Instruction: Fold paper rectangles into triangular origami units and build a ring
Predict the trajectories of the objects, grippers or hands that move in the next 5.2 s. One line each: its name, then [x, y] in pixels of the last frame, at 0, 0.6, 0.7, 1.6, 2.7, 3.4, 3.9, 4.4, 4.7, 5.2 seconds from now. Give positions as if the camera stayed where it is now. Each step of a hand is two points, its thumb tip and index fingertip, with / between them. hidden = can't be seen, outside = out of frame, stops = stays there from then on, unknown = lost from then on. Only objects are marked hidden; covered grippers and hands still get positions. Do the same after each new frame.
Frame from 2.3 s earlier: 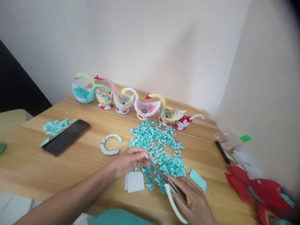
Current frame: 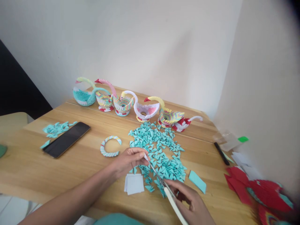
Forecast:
cream-handled scissors: [168, 189] [167, 190] [167, 190] [167, 190] hidden [207, 171] stops
open ring of origami units: [111, 146] [111, 146] [111, 146] [111, 146] [111, 146] [111, 146] [113, 145] [133, 162] stops
small white folded origami unit: [146, 157] [146, 157] [146, 157] [146, 157] [145, 152] [148, 152] [141, 161] [141, 171] [141, 169] [141, 166]
left hand: [145, 154]/[148, 155] [145, 155]/[148, 155] [145, 154]/[147, 155] [145, 155]/[148, 155] [143, 149]/[145, 150] [138, 150]/[138, 147] [117, 154]/[116, 154] [132, 169]/[138, 167] [135, 170]/[139, 169] [137, 167]/[141, 166]

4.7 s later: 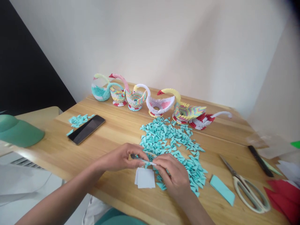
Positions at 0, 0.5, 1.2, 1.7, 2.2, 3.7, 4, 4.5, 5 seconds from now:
open ring of origami units: [143, 159] [143, 157] [144, 156] [145, 156] [146, 156] [126, 139] [127, 134] [143, 143] [145, 155]
small white folded origami unit: [152, 164] [151, 161] [152, 161] [153, 161] [154, 161] [130, 151] [132, 145] hidden hidden
left hand: [145, 164]/[150, 164] [147, 162]/[152, 162] [148, 160]/[152, 160] [149, 161]/[152, 160] [151, 160]/[153, 160] [125, 152]/[130, 150] [127, 146]/[131, 143] [148, 144]/[150, 144] [144, 147]/[148, 153]
right hand: [157, 165]/[151, 164] [157, 163]/[153, 162] [157, 164]/[152, 162] [158, 164]/[154, 162] [159, 162]/[155, 160] [141, 166]/[139, 164] [179, 163]/[175, 160] [171, 155]/[168, 155] [172, 153]/[167, 152]

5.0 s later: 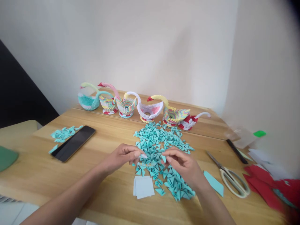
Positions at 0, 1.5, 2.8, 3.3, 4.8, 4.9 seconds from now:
open ring of origami units: [142, 161] [136, 162] [137, 167] [137, 145] [147, 160] [147, 160]
teal triangular origami unit: [164, 159] [145, 163] [146, 172] [148, 157] hidden hidden
left hand: [140, 153]/[144, 159] [142, 163]/[143, 164] [145, 174]/[146, 172] [145, 164]/[145, 156] [140, 145]/[144, 158] [140, 146]/[144, 158]
right hand: [167, 155]/[161, 155] [154, 168]/[146, 164] [145, 172]/[147, 173] [165, 154]/[161, 159] [155, 152]/[154, 149] [154, 153]/[153, 151]

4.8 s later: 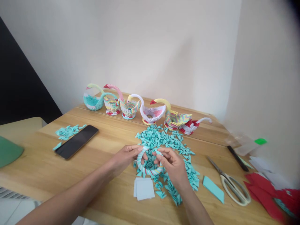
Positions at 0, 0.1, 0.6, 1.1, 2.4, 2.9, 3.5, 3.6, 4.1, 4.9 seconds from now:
open ring of origami units: [150, 161] [150, 161] [141, 143] [123, 154] [123, 151] stops
left hand: [143, 147]/[147, 159] [143, 147]/[146, 160] [136, 139]/[139, 144] [125, 171]/[129, 165] [151, 157]/[146, 162] [152, 168]/[151, 161] [150, 163]/[150, 166] [150, 163]/[150, 167] [150, 162]/[147, 170] [151, 158]/[147, 166]
right hand: [157, 154]/[157, 151] [157, 155]/[156, 153] [170, 151]/[165, 146] outside/[155, 223] [163, 158]/[159, 153] [158, 162]/[157, 164] [156, 162]/[154, 160] [156, 161]/[155, 162] [156, 161]/[155, 164] [154, 162]/[154, 167]

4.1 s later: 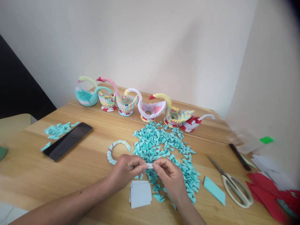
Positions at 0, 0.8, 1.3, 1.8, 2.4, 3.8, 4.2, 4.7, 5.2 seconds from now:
white paper rectangle: [149, 166] [145, 161] [149, 164] [146, 166] [149, 167] [151, 172] [151, 173] [152, 171] [150, 165]
left hand: [147, 165]/[145, 173] [148, 161]/[145, 168] [148, 164]/[142, 170] [147, 162]/[141, 168] [146, 169]/[141, 180] [149, 173]/[148, 177] [150, 177]/[147, 180] [152, 175]/[148, 174] [147, 168]/[146, 163]
right hand: [154, 164]/[153, 167] [152, 165]/[152, 170] [148, 167]/[148, 175] [155, 171]/[148, 171] [153, 169]/[149, 170] [155, 168]/[153, 172] [155, 167]/[154, 173] [153, 169]/[153, 175] [157, 168]/[151, 162]

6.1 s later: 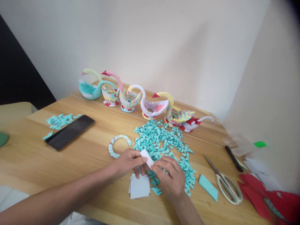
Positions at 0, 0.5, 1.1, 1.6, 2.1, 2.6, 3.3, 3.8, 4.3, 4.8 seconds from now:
white paper rectangle: [147, 158] [148, 158] [151, 162] [150, 157] [149, 161] [146, 165] [146, 162] [147, 166] [153, 166] [151, 158]
left hand: [151, 159]/[148, 169] [148, 159]/[143, 169] [149, 165]/[147, 172] [152, 163]/[146, 165] [152, 159]/[148, 163] [150, 159]/[145, 163] [150, 157]/[145, 161] [152, 162]/[147, 165] [150, 166]/[146, 169] [151, 161]/[144, 165]
right hand: [157, 166]/[150, 168] [155, 161]/[153, 163] [155, 161]/[152, 156] [151, 162]/[150, 154] [154, 159]/[152, 161] [156, 163]/[149, 162] [155, 163]/[149, 159] [151, 162]/[151, 169] [158, 157]/[155, 159] [155, 157]/[153, 168]

